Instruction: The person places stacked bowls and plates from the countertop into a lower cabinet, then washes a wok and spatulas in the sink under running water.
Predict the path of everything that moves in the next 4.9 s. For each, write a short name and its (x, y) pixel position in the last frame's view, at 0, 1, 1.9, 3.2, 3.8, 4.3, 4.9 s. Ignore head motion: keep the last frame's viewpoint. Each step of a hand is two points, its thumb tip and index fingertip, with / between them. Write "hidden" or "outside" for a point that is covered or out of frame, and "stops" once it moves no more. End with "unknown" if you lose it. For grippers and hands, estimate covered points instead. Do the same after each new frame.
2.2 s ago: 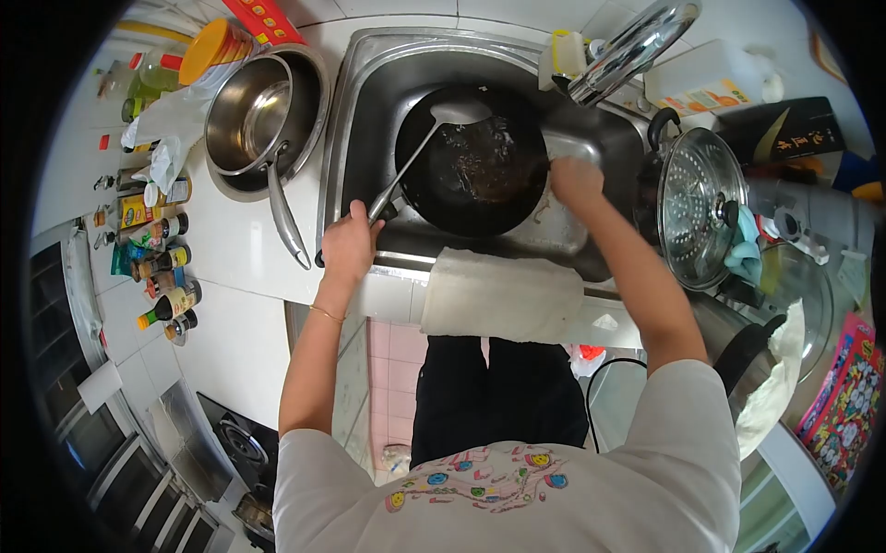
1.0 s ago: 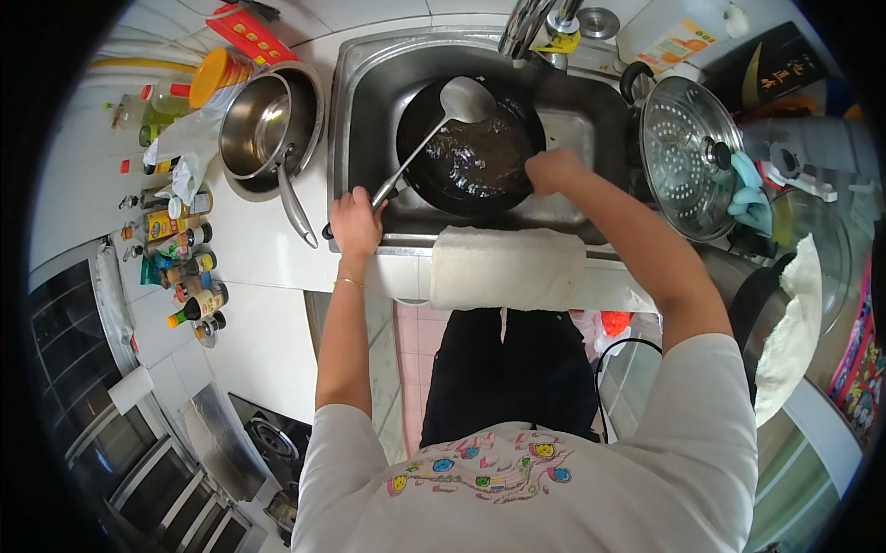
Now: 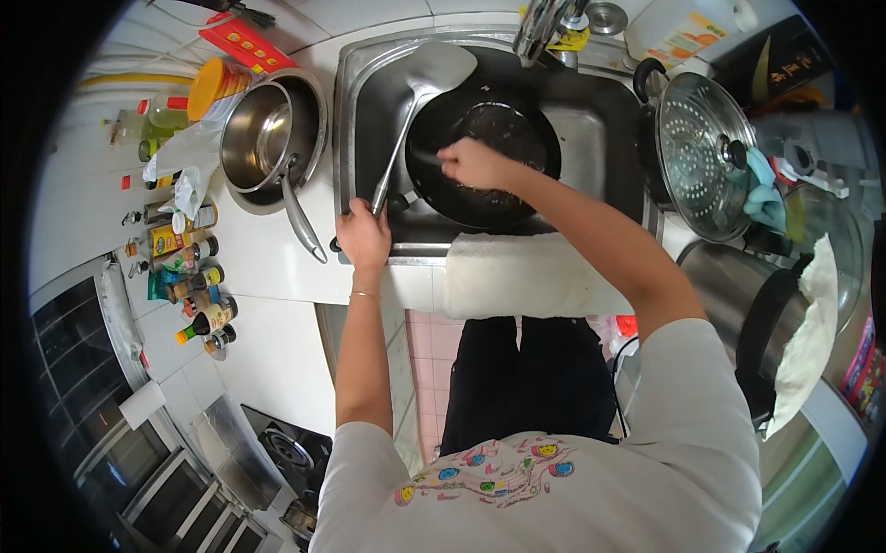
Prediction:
black wok: (483, 156) (482, 155) (479, 146) (512, 146) (480, 138) (452, 134) (478, 170)
metal spatula: (404, 133) (414, 130) (407, 123) (473, 172) (424, 143) (375, 161) (405, 205)
dark-handled scrubbing brush: (429, 158) (486, 203) (527, 133) (541, 80) (520, 79) (530, 92) (528, 157)
left hand: (382, 207)/(367, 209) (384, 209)/(372, 206) (389, 203)/(374, 206) (452, 229)/(449, 238) (404, 234)/(378, 216) (379, 266)/(372, 262) (418, 312)/(414, 298)
right hand: (446, 166)/(444, 168) (509, 211)/(501, 207) (547, 146)/(545, 149) (567, 95)/(582, 58) (545, 91)/(550, 55) (555, 112)/(572, 80) (565, 181)/(556, 164)

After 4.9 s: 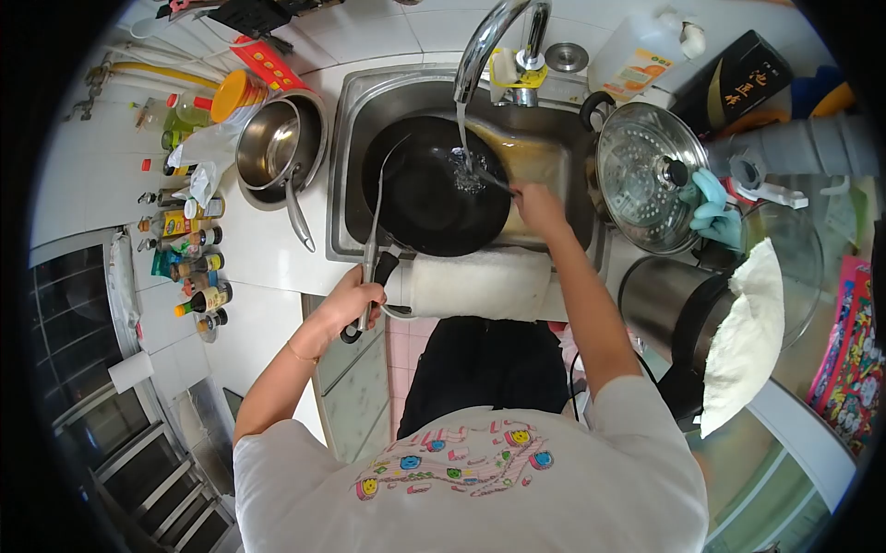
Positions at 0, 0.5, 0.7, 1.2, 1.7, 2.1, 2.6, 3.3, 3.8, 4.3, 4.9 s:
black wok: (436, 187) (435, 187) (441, 177) (436, 169) (432, 161) (431, 158) (430, 157) (436, 159) stops
metal spatula: (378, 210) (378, 208) (384, 193) (383, 182) (381, 179) (380, 167) (381, 169) (388, 171) stops
dark-handled scrubbing brush: (490, 180) (474, 153) (474, 145) (478, 137) (448, 117) (432, 121) (458, 115) (489, 137) (493, 158) (452, 203) (476, 186)
left hand: (380, 294)/(379, 284) (371, 295)/(373, 281) (370, 266)/(373, 254) (356, 229)/(345, 223) (357, 225)/(345, 225) (355, 222)/(342, 221) (352, 227)/(340, 218) (356, 227)/(345, 218) stops
right hand: (521, 200)/(514, 186) (503, 170)/(488, 159) (497, 158)/(486, 149) (494, 148)/(490, 145) (474, 119)/(473, 117) (458, 118)/(455, 114) (480, 116)/(480, 118) (508, 149)/(509, 152) (517, 161)/(518, 164) (476, 216)/(475, 215) (487, 189)/(487, 189)

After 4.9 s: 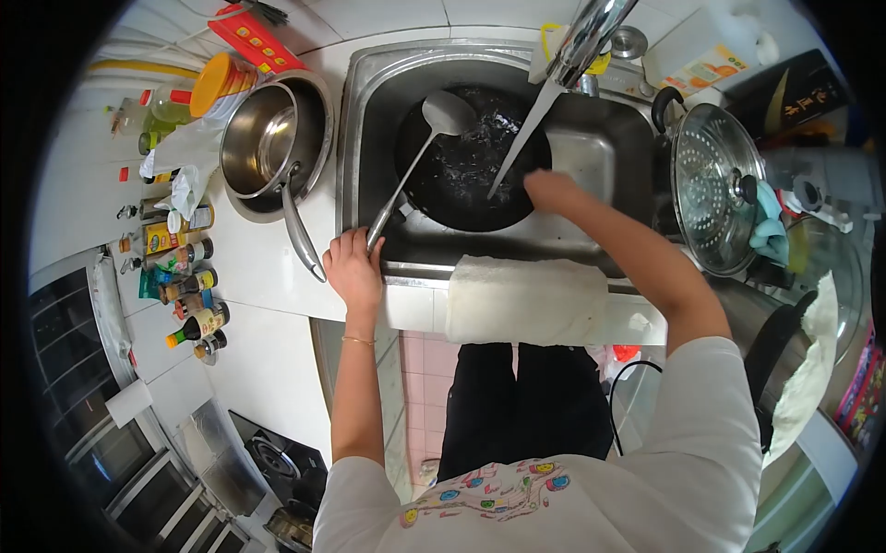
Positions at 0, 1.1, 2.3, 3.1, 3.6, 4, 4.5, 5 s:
black wok: (473, 159) (482, 158) (489, 162) stops
metal spatula: (413, 166) (422, 159) (384, 137) (375, 138) (405, 145) stops
dark-handled scrubbing brush: (514, 185) (476, 211) (488, 112) (467, 89) (520, 209) (544, 132) (555, 136) (516, 134)
right hand: (528, 189)/(526, 189) (485, 228)/(491, 227) (511, 118)/(510, 120) (466, 55)/(475, 61) (533, 223)/(534, 217) (556, 155)/(553, 144) (568, 156)/(568, 161) (525, 140)/(523, 140)

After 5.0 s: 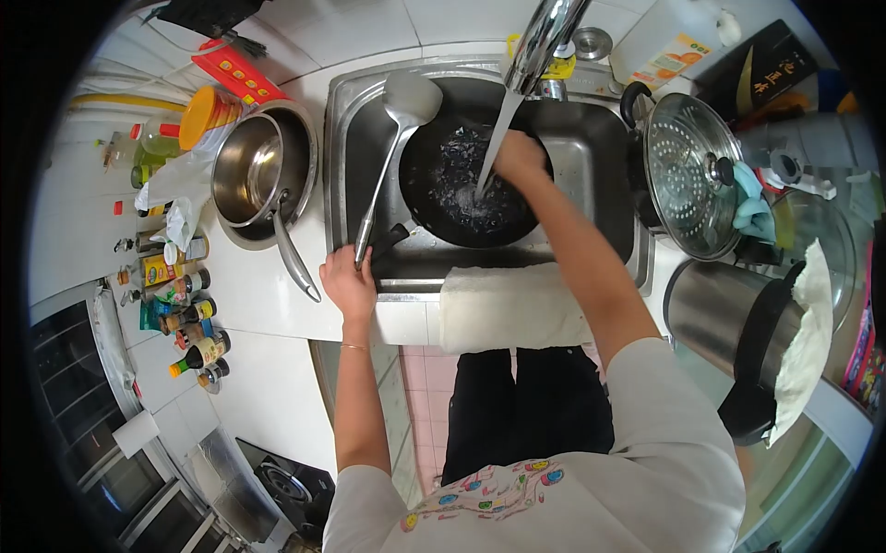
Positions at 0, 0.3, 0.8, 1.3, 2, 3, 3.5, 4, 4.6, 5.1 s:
metal spatula: (388, 160) (389, 159) (394, 158) (394, 158) (394, 158) (396, 161) (396, 160) (396, 159) (400, 161) (426, 183)
dark-handled scrubbing brush: (493, 145) (476, 232) (530, 215) (538, 139) (547, 166) (480, 146) (461, 212) (488, 230) (478, 199) (520, 207)
left hand: (369, 247)/(358, 253) (370, 248)/(359, 252) (370, 247)/(360, 253) (371, 249)/(360, 252) (372, 247)/(359, 250) (375, 245)/(362, 247) (374, 246)/(362, 248) (375, 244)/(362, 246) (376, 246)/(362, 238) (385, 257)/(374, 241)
right hand: (502, 150)/(500, 151) (497, 239)/(498, 240) (546, 222)/(549, 222) (556, 154)/(555, 153) (563, 177)/(564, 177) (480, 145)/(483, 149) (470, 223)/(468, 221) (502, 245)/(503, 244) (489, 199)/(489, 201) (535, 223)/(533, 218)

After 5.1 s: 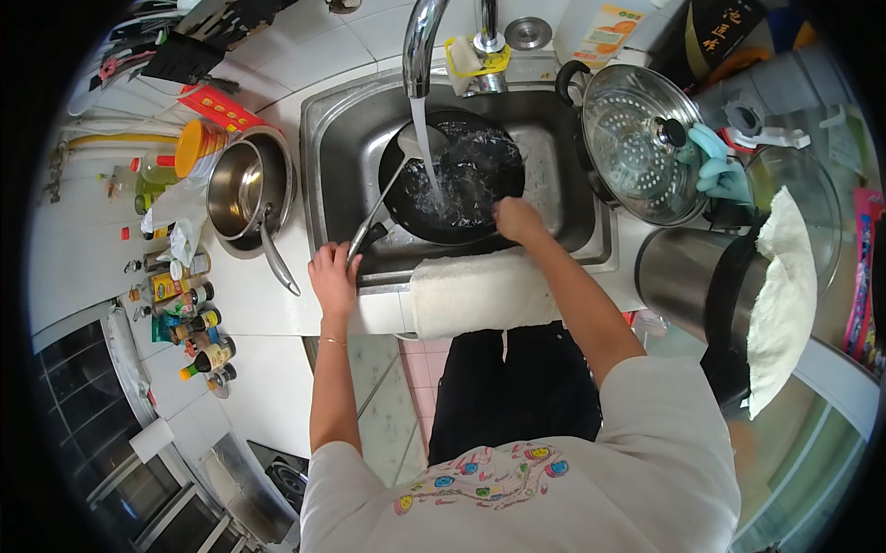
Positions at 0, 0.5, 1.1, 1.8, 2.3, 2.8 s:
metal spatula: (389, 185) (414, 204) (419, 211) (425, 224) (411, 224) (396, 226)
dark-handled scrubbing brush: (483, 198) (495, 167) (483, 179) (465, 185) (524, 195) (517, 183)
left hand: (358, 254)/(347, 241) (380, 240)/(388, 249) (393, 236)/(384, 255) (397, 249)/(385, 263) (389, 259)/(381, 270) (372, 256)/(365, 248)
right hand: (499, 210)/(498, 207) (512, 191)/(512, 182) (493, 197)/(494, 195) (479, 205)/(477, 201) (520, 209)/(519, 189) (499, 183)/(501, 180)

